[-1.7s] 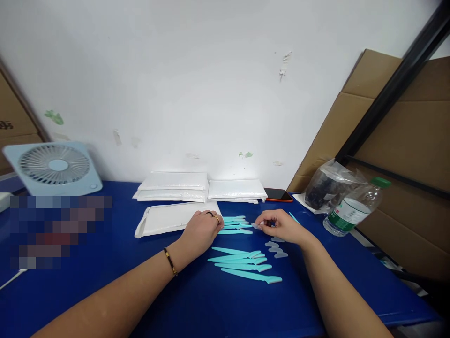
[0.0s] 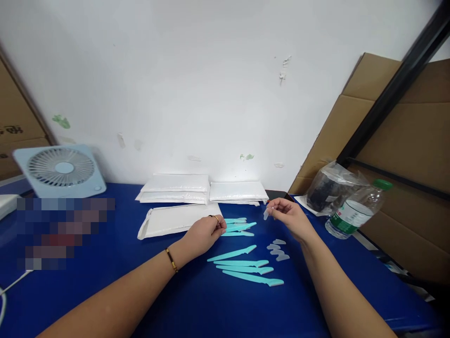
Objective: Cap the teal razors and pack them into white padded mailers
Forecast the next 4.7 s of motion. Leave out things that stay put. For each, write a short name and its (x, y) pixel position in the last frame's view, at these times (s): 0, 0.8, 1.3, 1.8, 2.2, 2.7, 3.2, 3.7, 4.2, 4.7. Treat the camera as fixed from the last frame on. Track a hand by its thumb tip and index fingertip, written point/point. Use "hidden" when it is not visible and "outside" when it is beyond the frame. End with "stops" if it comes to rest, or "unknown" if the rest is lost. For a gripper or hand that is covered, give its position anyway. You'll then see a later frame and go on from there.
teal razor: (233, 254) (233, 254) (235, 247) (237, 241) (237, 235) hidden hidden hidden hidden hidden
teal razor: (242, 263) (242, 263) (242, 263) (242, 263) (242, 263) (238, 244) (237, 240) (239, 242) hidden hidden
teal razor: (245, 269) (245, 269) (245, 269) (245, 269) (245, 269) (245, 269) (245, 269) (245, 269) (246, 270) (241, 242)
clear razor cap: (266, 214) (252, 220) hidden hidden hidden hidden hidden hidden hidden hidden
clear razor cap: (279, 242) (279, 242) (269, 235) (252, 235) (248, 235) hidden hidden hidden hidden hidden
clear razor cap: (274, 247) (274, 247) (274, 247) (274, 247) (274, 247) (262, 241) (251, 235) (251, 238) hidden hidden
clear razor cap: (277, 252) (277, 252) (277, 252) (277, 252) (277, 252) (277, 252) (277, 252) (277, 252) (277, 252) (253, 237)
left hand: (222, 230)/(223, 232) (223, 225)/(223, 228) (230, 249)/(228, 248) (231, 248)/(228, 244) (231, 237)/(231, 237) (230, 243)/(228, 247) (229, 242)/(228, 245) (232, 245)/(231, 245) (243, 262)/(241, 255) (232, 242)/(230, 245)
right hand: (269, 211)/(268, 210) (258, 219)/(255, 218) (273, 238)/(271, 237) (258, 235)/(255, 237) (256, 236)/(254, 238) (265, 239)/(263, 240) (256, 236)/(253, 237) (256, 236)/(252, 238) (276, 249)/(275, 247) (257, 235)/(255, 237)

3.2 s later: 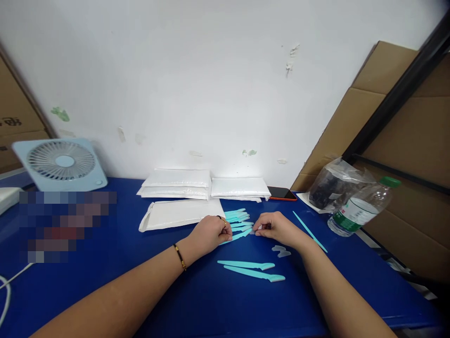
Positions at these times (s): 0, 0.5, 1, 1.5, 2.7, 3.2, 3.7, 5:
bunch of teal razors: hidden hidden hidden hidden hidden (238, 222) (236, 232) (254, 276)
teal razor: (247, 265) (247, 265) (247, 266) (242, 237) hidden hidden hidden hidden
teal razor: (255, 273) (255, 273) (255, 273) (255, 273) (246, 245) (243, 243) hidden hidden
clear razor cap: (278, 248) (278, 248) (278, 248) (255, 233) hidden hidden hidden hidden
clear razor cap: (284, 253) (284, 253) (284, 253) (284, 253) (269, 243) hidden hidden hidden
left hand: (230, 238)/(229, 241) (234, 240)/(232, 241) (245, 258)/(243, 251) (233, 238)/(231, 240) (232, 242)/(233, 248) (235, 237)/(234, 240) (229, 227)/(228, 212) (272, 302)/(250, 283)
right hand: (257, 232)/(254, 233) (258, 232)/(254, 234) (278, 245)/(277, 243) (259, 231)/(257, 233) (272, 245)/(270, 243) (255, 256)/(238, 205) (252, 240)/(242, 232) (250, 304)/(228, 268)

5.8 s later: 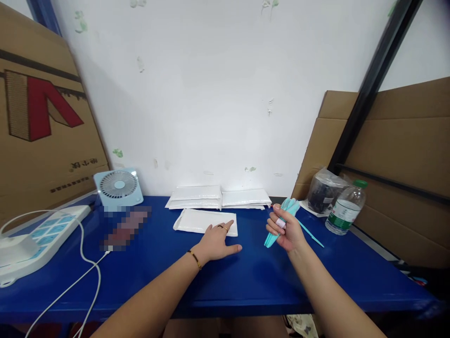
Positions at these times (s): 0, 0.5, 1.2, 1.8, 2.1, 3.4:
white padded mailer: (205, 223) (217, 267) (218, 227) (227, 221) (226, 215) (234, 240)
bunch of teal razors: (282, 222) (257, 220) (274, 206) (255, 198) (242, 189) hidden
left hand: (241, 249)/(233, 221) (233, 263)/(219, 235) (225, 233)/(229, 214) (238, 221)/(237, 204) (242, 215)/(233, 200) (215, 226)/(212, 210)
right hand: (274, 207)/(277, 212) (242, 218)/(244, 218) (266, 197)/(267, 201) (246, 195)/(243, 196) (232, 197)/(231, 185) (268, 246)/(262, 244)

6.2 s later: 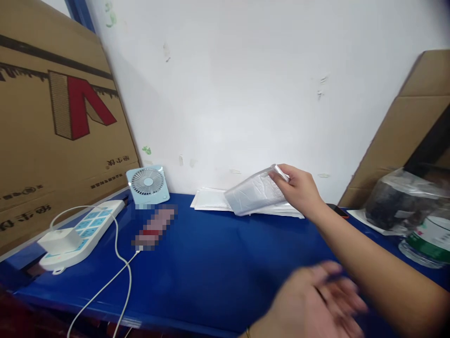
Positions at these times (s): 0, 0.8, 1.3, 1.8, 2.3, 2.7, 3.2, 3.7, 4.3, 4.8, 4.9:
white padded mailer: (256, 192) (305, 216) (243, 220) (241, 223) (219, 201) (233, 283) (244, 278) stops
bunch of teal razors: hidden (326, 270) (299, 252) (299, 262) (300, 260) (300, 260) hidden hidden hidden hidden hidden
teal razor: hidden hidden hidden hidden hidden (286, 235) (275, 222) (278, 224) stops
teal razor: hidden hidden hidden hidden hidden hidden (284, 241) (285, 235) (283, 229) hidden hidden
teal razor: hidden hidden hidden hidden hidden hidden hidden (290, 244) (293, 243) (285, 231) (283, 229)
left hand: (306, 267)/(324, 268) (335, 213)/(312, 193) (254, 210)/(247, 197) (212, 202)/(222, 192) (239, 206)/(235, 189) (271, 274)/(264, 246) (268, 225)/(267, 226) (277, 235)/(274, 236) (283, 246)/(276, 244) (274, 232)/(270, 233) (271, 230)/(267, 230)
right hand: (272, 174)/(271, 180) (306, 237)/(300, 235) (317, 227)/(317, 240) (308, 230)/(306, 237) (319, 229)/(312, 229) (304, 236)/(303, 233) (298, 230)/(298, 228) (304, 238)/(304, 237) (317, 242)/(313, 238) (305, 233)/(304, 236) (309, 231)/(307, 232)

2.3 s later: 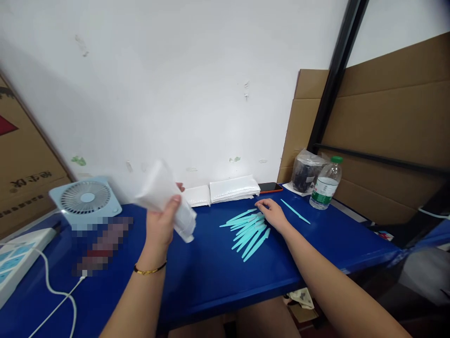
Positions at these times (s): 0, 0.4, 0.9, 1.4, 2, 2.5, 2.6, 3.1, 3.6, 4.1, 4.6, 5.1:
white padded mailer: (165, 200) (193, 269) (203, 262) stops
teal razor: hidden (238, 216) (228, 208) (229, 209) (229, 209) (229, 209) (229, 209) hidden hidden hidden hidden hidden
teal razor: hidden hidden (237, 221) (237, 216) (234, 212) hidden hidden hidden hidden hidden hidden hidden
teal razor: hidden hidden hidden (240, 222) (242, 221) (236, 213) (234, 212) hidden hidden hidden hidden hidden
teal razor: hidden hidden hidden hidden hidden (244, 220) (244, 220) (236, 218) (232, 212) hidden hidden hidden
teal razor: hidden hidden hidden hidden hidden hidden hidden (245, 225) (245, 225) (241, 223) (236, 212) hidden
left hand: (181, 200)/(179, 187) (221, 249)/(218, 230) (223, 212)/(223, 213) (230, 218)/(229, 220) (234, 225)/(230, 225) (228, 216)/(225, 218) (225, 215)/(223, 216) (231, 219)/(230, 219) (230, 216)/(229, 217) (232, 222)/(230, 226) (226, 213)/(225, 218) (219, 212)/(222, 210)
right hand: (259, 204)/(256, 206) (251, 213)/(251, 211) (246, 209)/(247, 208) (250, 214)/(250, 213) (259, 214)/(256, 212) (249, 210)/(250, 213) (252, 208)/(253, 209) (251, 217)/(253, 215) (262, 220)/(262, 218) (251, 221)/(252, 221) (251, 212)/(254, 212) (253, 223)/(253, 220)

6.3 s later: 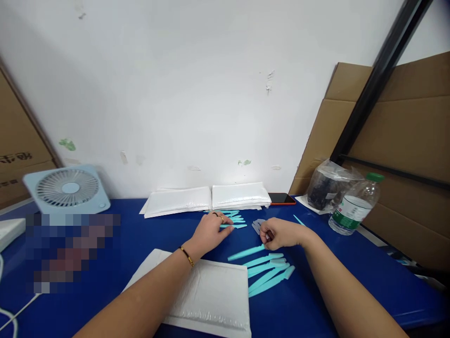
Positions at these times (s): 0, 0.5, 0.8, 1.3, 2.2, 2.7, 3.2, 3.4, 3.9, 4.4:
teal razor: (247, 253) (232, 225) hidden hidden hidden hidden hidden hidden hidden hidden
teal razor: hidden (260, 260) (259, 259) (245, 230) hidden hidden hidden hidden hidden hidden
teal razor: hidden (265, 267) (265, 267) (265, 267) (240, 230) (239, 227) hidden hidden hidden hidden
teal razor: hidden hidden hidden hidden (264, 268) (264, 268) (263, 268) (262, 265) (248, 238) (238, 224)
left hand: (233, 228)/(234, 225) (224, 224)/(225, 221) (223, 224)/(225, 218) (234, 231)/(234, 232) (237, 229)/(238, 228) (229, 225)/(228, 229) (228, 227)/(230, 216) (229, 228)/(230, 218) (232, 225)/(231, 216) (229, 223)/(229, 226)
right hand: (269, 247)/(266, 245) (267, 228)/(267, 226) (277, 256)/(272, 251) (265, 235)/(263, 234) (264, 235)/(261, 235) (260, 228)/(260, 229) (276, 262)/(272, 257) (278, 257)/(271, 258) (275, 241)/(268, 239) (264, 229)/(261, 228)

